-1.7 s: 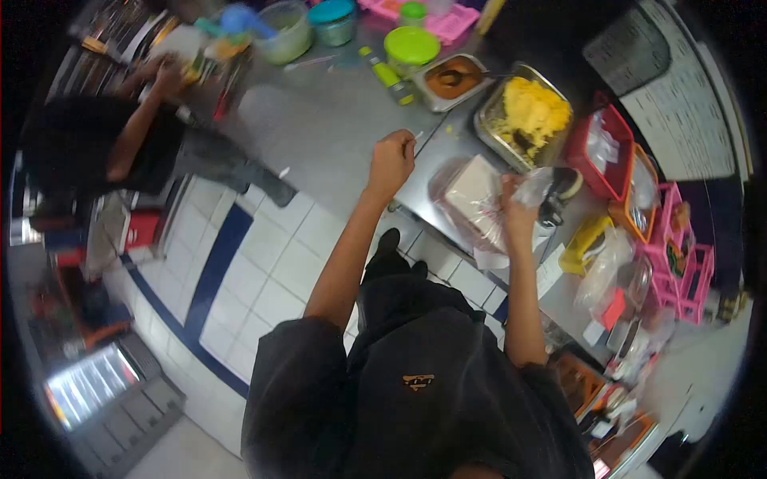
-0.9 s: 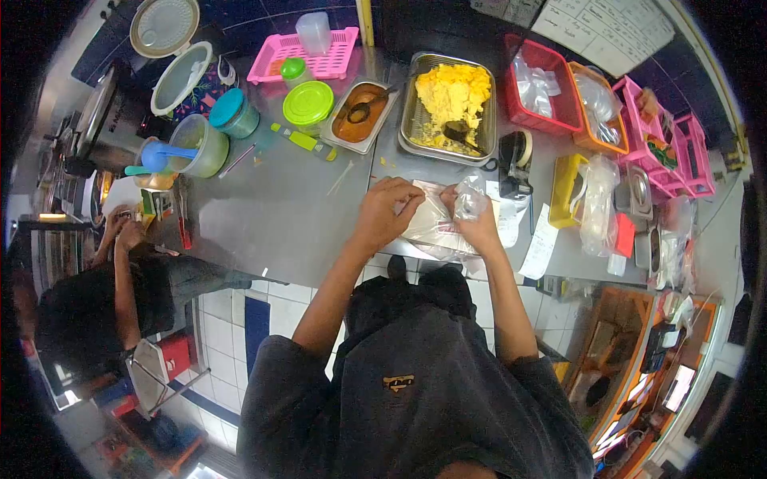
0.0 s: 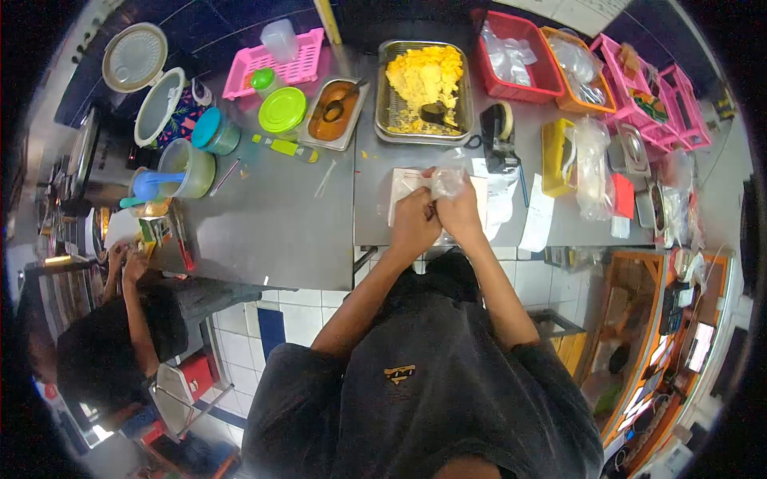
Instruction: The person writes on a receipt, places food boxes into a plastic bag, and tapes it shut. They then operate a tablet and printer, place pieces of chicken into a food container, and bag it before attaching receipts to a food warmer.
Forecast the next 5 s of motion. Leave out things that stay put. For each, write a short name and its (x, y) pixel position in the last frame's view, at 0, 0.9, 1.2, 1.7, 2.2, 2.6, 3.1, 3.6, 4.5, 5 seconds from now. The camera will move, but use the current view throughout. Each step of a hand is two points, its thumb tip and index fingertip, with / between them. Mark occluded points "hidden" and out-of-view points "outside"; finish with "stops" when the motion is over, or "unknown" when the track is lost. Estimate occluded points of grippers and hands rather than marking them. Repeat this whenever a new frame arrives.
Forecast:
food box in clear plastic bag: (439, 198) (435, 197) (434, 196) (436, 195) (436, 195) (436, 193) (441, 197) (425, 199) (420, 205) (420, 205)
left hand: (441, 207)/(441, 202) (452, 212)/(456, 206) (453, 209)/(451, 205) (453, 208)/(448, 208) (455, 208)/(451, 207) (454, 211)/(455, 207) (444, 208)/(442, 208) (418, 198)/(418, 198) (503, 209)/(518, 214) (513, 193)/(504, 191)
right hand: (442, 189)/(432, 175) (462, 205)/(461, 200) (467, 201)/(462, 198) (465, 201)/(460, 197) (464, 204)/(459, 200) (459, 209)/(457, 207) (453, 235)/(456, 228) (441, 217)/(445, 204) (530, 204)/(529, 214) (534, 161)/(534, 162)

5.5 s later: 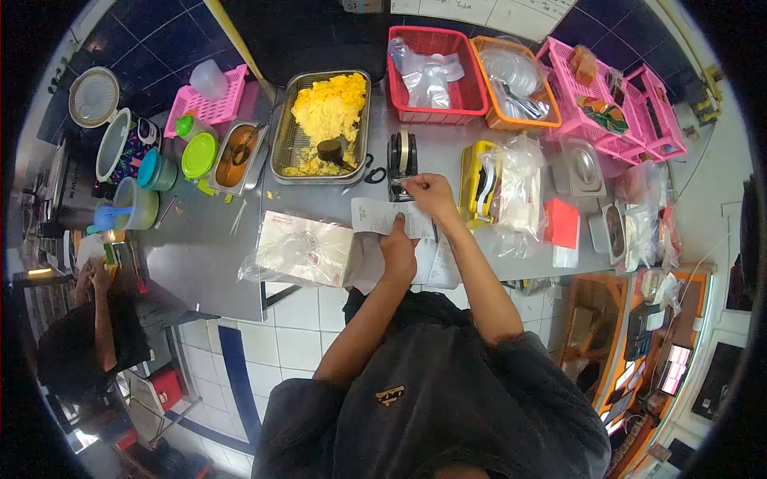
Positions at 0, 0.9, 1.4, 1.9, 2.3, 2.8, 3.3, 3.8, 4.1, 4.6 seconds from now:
food box in clear plastic bag: (303, 248) (303, 248) (303, 248) (303, 248) (303, 248) (292, 249) (301, 246) (286, 247) (301, 256) (559, 312)
white paper receipt: (391, 218) (399, 225) (399, 226) (401, 241) (387, 242) (322, 254) (332, 253) (317, 280) (309, 293) (546, 349)
left hand: (399, 210)/(399, 208) (403, 218)/(415, 211) (414, 219)/(404, 209) (418, 236)/(409, 231) (397, 249)/(397, 249) (316, 272)/(306, 274) (306, 281)/(295, 275) (288, 271)/(294, 266) (297, 273)/(305, 270) (533, 308)/(534, 311)
right hand: (403, 181)/(407, 184) (423, 241)/(421, 243) (425, 196)/(425, 204) (409, 205)/(408, 205) (403, 198)/(398, 200) (314, 217)/(316, 212) (312, 215)/(314, 212) (307, 241)/(311, 238) (349, 274)/(350, 264) (613, 378)/(606, 366)

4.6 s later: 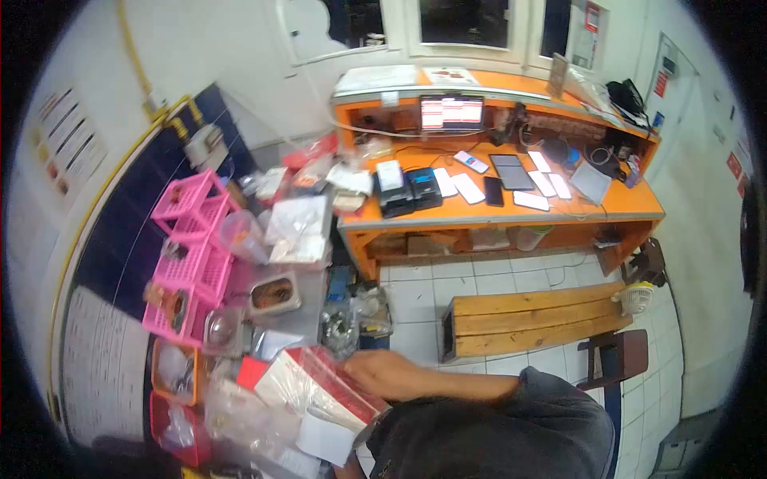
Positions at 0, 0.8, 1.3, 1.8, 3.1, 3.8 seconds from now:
food box in clear plastic bag: (318, 395) (349, 235) (358, 197) (361, 181) (479, 77) hidden
white paper receipt: (325, 438) (336, 251) (348, 208) (355, 188) (484, 66) hidden
left hand: (320, 414)/(329, 406) (332, 258)/(343, 259) (352, 211)/(364, 213) (360, 195)/(372, 197) (456, 63)/(468, 71) (402, 231)/(401, 233)
right hand: (350, 368)/(347, 367) (463, 122)/(472, 107) (474, 127)/(486, 119) (476, 121)/(482, 117) (494, 64)/(483, 68) (361, 165)/(355, 163)

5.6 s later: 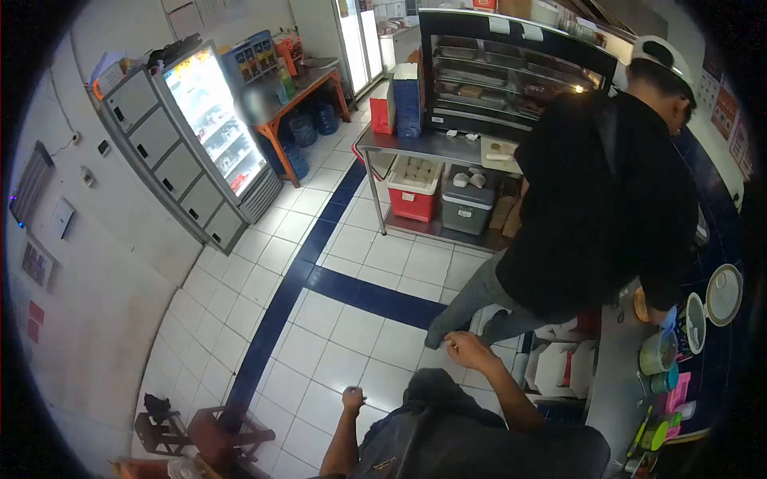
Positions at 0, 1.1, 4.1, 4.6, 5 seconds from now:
left hand: (362, 388)/(363, 388) (430, 161)/(431, 162) (550, 33)/(548, 32) (596, 27)/(595, 29) unknown
right hand: (449, 343)/(449, 335) (486, 92)/(487, 89) (599, 20)/(601, 19) (600, 20)/(598, 17) unknown

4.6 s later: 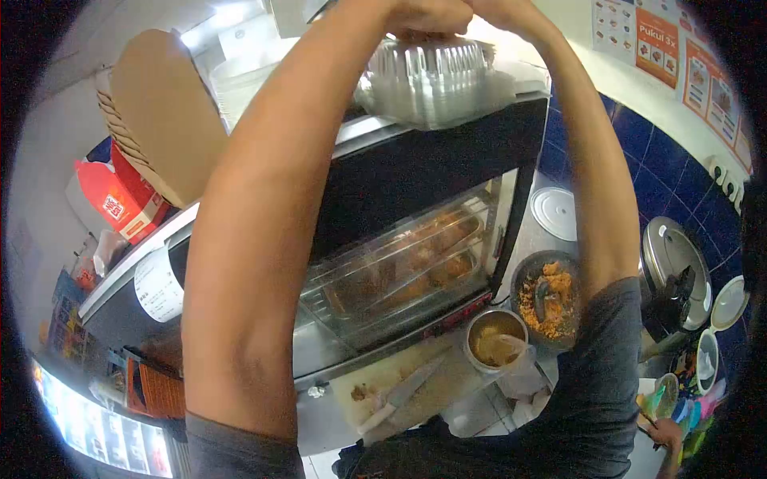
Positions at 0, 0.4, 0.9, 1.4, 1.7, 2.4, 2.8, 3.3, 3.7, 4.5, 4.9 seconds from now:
white, orange and green takeaway carton: hidden hidden (597, 260) (436, 347) (431, 376) (423, 365) stops

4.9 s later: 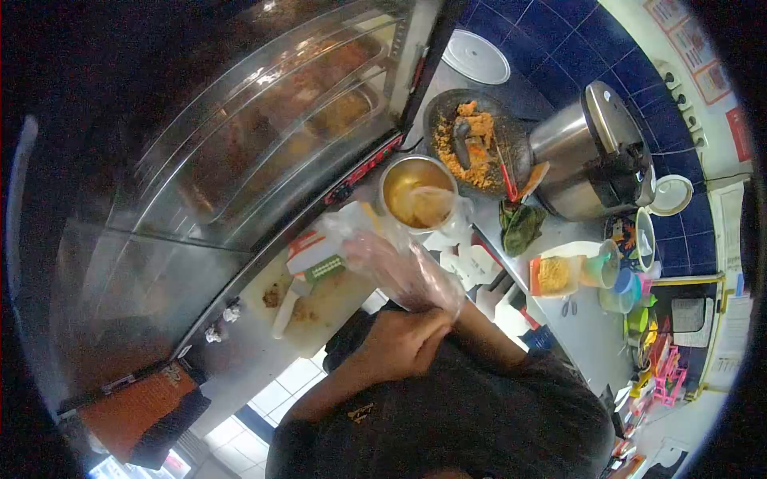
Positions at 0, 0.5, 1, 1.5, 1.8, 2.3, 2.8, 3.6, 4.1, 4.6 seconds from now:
white, orange and green takeaway carton: (332, 243) (332, 243) (334, 246) (337, 259) (373, 224) (403, 214) (396, 212) (392, 240) (603, 334) (601, 331)
small fried chicken piece: (466, 109) (480, 103) (488, 98) (488, 104) (439, 210) (413, 229) (409, 226) (411, 256) hidden hidden
fried chicken piece: (481, 125) (481, 125) (481, 125) (481, 125) (481, 125) (477, 119) (490, 109) (400, 279) (580, 340) hidden
left hand: (445, 326)/(441, 322) (371, 264)/(372, 262) (350, 260)/(352, 261) (358, 282)/(338, 273) (374, 261)/(359, 250) (386, 252)/(385, 244) (379, 255)/(381, 251) (366, 286)/(369, 277) (392, 309)/(400, 305) (429, 324)/(426, 312)
right hand: (402, 238)/(356, 234) (477, 98)/(477, 96) (494, 91)/(495, 86) (496, 96)/(495, 94) (455, 183)/(445, 173) (481, 121)/(482, 116) (495, 116)/(495, 109) (443, 254)/(446, 250) (570, 350)/(572, 354) (523, 321)/(518, 315)

